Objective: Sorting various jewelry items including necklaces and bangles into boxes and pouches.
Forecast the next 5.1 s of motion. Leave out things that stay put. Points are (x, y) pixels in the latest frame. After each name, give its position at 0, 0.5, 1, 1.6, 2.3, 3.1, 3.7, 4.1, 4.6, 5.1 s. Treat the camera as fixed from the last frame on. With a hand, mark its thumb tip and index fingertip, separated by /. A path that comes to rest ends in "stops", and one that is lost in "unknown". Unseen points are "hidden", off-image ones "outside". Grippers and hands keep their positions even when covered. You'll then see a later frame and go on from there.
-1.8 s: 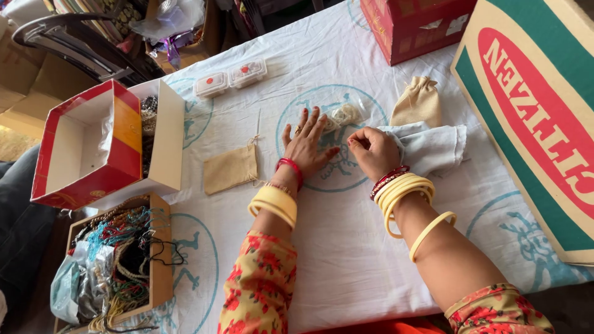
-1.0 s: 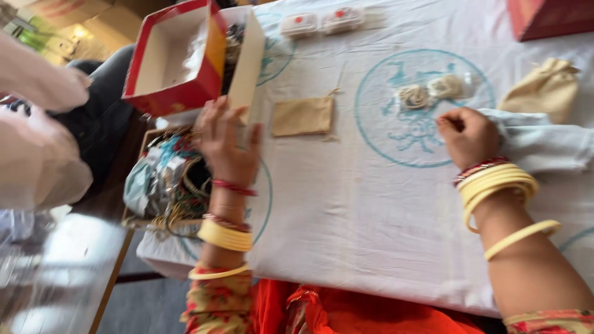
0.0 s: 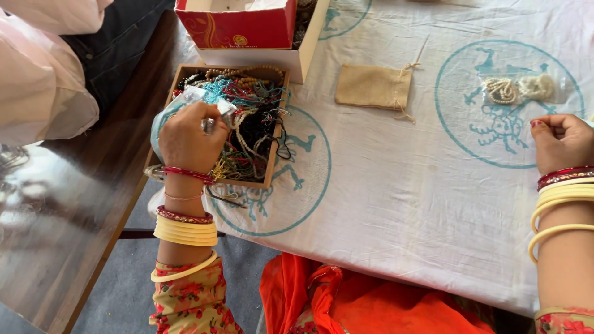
white bead necklace with dark clasp: hidden hidden hidden hidden hidden (251, 127) (404, 98) (558, 149) (464, 155) (472, 160)
left hand: (222, 119)/(217, 119) (208, 122)/(182, 110) (184, 112)/(174, 104) (355, 94)/(351, 85) (250, 106)/(247, 108) (252, 153)/(233, 145) (407, 81)/(415, 75) (525, 82)/(524, 81) (450, 133)/(451, 130) (469, 176)/(472, 153)
right hand: (534, 125)/(537, 128) (537, 123)/(537, 124) (536, 124)/(536, 125) (555, 131)/(556, 132) (541, 127)/(540, 128) (533, 127)/(533, 127) (522, 132)/(526, 132) (588, 135)/(515, 128) (485, 160)/(482, 143) (487, 166)/(487, 158)

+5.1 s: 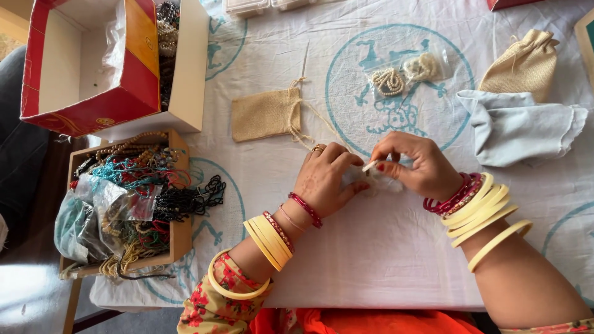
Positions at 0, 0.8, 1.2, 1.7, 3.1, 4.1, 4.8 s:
white bead necklace with dark clasp: (362, 169) (376, 131) (388, 134) (370, 162) (381, 194) (427, 125) (354, 167)
light blue cloth: (522, 127) (522, 127) (522, 127) (522, 127) (522, 127) (368, 129) (379, 140)
left hand: (365, 185)/(360, 161) (305, 140)/(310, 133) (332, 137)/(318, 126) (370, 175)/(358, 151) (366, 255)/(384, 170) (326, 161)/(316, 161) (340, 169)/(330, 154)
right hand: (376, 171)/(374, 164) (444, 114)/(440, 117) (457, 126)/(447, 127) (409, 177)/(398, 174) (397, 176)/(391, 170) (374, 156)/(364, 137) (398, 149)/(379, 130)

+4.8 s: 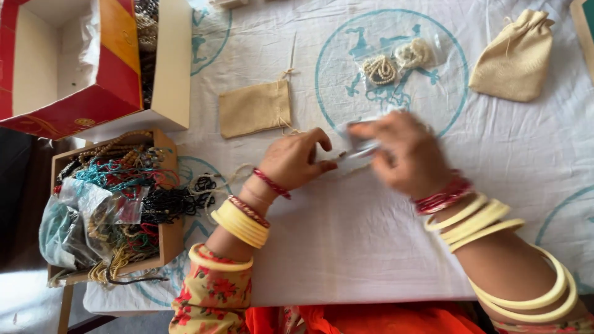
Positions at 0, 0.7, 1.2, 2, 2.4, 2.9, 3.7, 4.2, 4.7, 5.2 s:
white bead necklace with dark clasp: (345, 162) (330, 180) (331, 174) (333, 179) (334, 184) (328, 180) (340, 155) (330, 182) (343, 168) (355, 161)
light blue cloth: (369, 135) (371, 136) (369, 133) (381, 124) (370, 129) (369, 124) (379, 123) (360, 123) (369, 116) (394, 114)
left hand: (331, 166)/(320, 150) (341, 175)/(328, 163) (334, 150)/(327, 136) (328, 150)/(314, 147) (330, 145)/(327, 130) (330, 150)/(309, 142) (322, 138)/(315, 133) (322, 150)/(321, 137) (335, 150)/(318, 144) (339, 160)/(317, 158)
right hand: (389, 142)/(370, 124) (368, 164)/(362, 163) (366, 159)/(359, 147) (377, 156)/(368, 152) (370, 156)/(360, 150) (372, 148)/(364, 143) (380, 154)/(373, 148) (360, 156)/(350, 146) (376, 137)/(371, 131) (410, 118)/(399, 107)

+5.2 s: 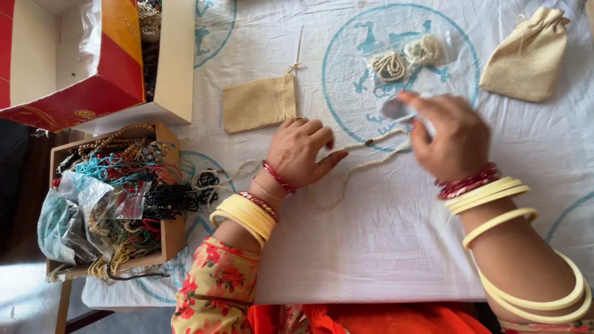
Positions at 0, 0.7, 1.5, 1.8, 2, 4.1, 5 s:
white bead necklace with dark clasp: (360, 158) (358, 191) (362, 172) (365, 165) (352, 186) (344, 165) (334, 162)
light blue cloth: (404, 109) (391, 127) (394, 121) (406, 108) (380, 120) (384, 121) (408, 107)
left hand: (344, 157)/(322, 154) (356, 156)/(349, 140) (343, 154)/(334, 148) (345, 156)/(332, 148) (350, 152)/(340, 142) outside (289, 159)/(284, 154)
right hand: (419, 114)/(407, 103) (376, 150)/(371, 138) (379, 144)/(376, 135) (389, 128)/(393, 122) (368, 146)/(362, 139) (374, 157)/(365, 139) (390, 141)/(388, 134)

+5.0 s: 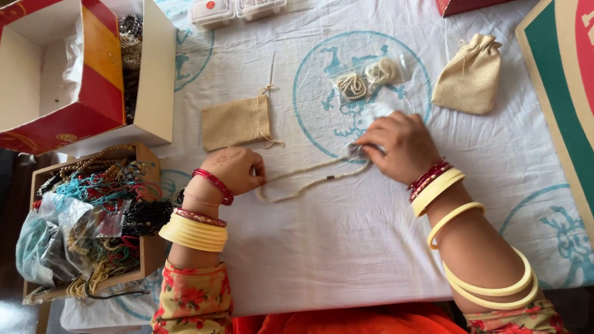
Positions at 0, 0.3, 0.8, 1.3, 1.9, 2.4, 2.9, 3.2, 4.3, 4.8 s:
white bead necklace with dark clasp: (311, 176) (296, 191) (292, 195) (328, 168) (330, 165) (344, 153) (317, 164) (345, 151) (388, 157) (340, 152)
light blue cloth: (373, 125) (330, 142) (326, 155) (360, 112) (342, 125) (392, 116) (355, 130) (427, 137) (452, 125) (374, 139)
left hand: (267, 175)/(263, 170) (305, 161)/(311, 151) (306, 153)/(295, 142) (308, 158)/(301, 153) (302, 174)/(291, 167) (294, 166)/(283, 164) (290, 171)/(285, 167) (286, 166)/(280, 161) (354, 183)/(340, 169) (309, 157)/(303, 156)
right hand: (359, 156)/(357, 149) (333, 165)/(326, 152) (337, 170)/(332, 161) (360, 127)/(353, 125) (376, 135)/(354, 124) (403, 131)/(386, 122) (368, 160)/(353, 147) (445, 149)/(429, 141) (467, 140)/(485, 120) (379, 135)/(370, 141)

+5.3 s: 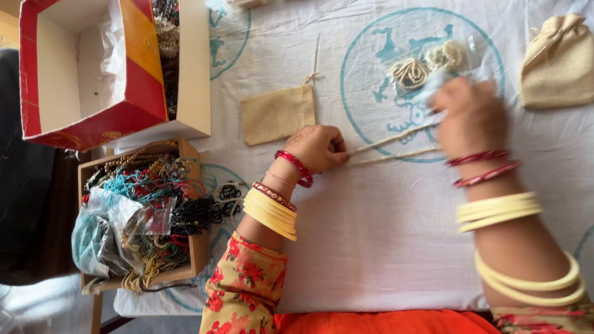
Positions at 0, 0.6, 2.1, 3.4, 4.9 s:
white bead necklace with dark clasp: (394, 146) (400, 140) (410, 130) (405, 142) (405, 142)
light blue cloth: (436, 93) (378, 141) (368, 136) outside outside
small clear plastic bag: (132, 213) (132, 213) (132, 213) (132, 213) (116, 206)
left hand: (348, 157)/(339, 153) (341, 152)/(335, 150) (327, 148)/(322, 148) (288, 196)/(267, 165) (132, 245)/(128, 247)
right hand: (435, 106)/(423, 112) (396, 148)/(369, 145) (361, 147)/(352, 140) (487, 101)/(481, 90) (468, 106)/(462, 102)

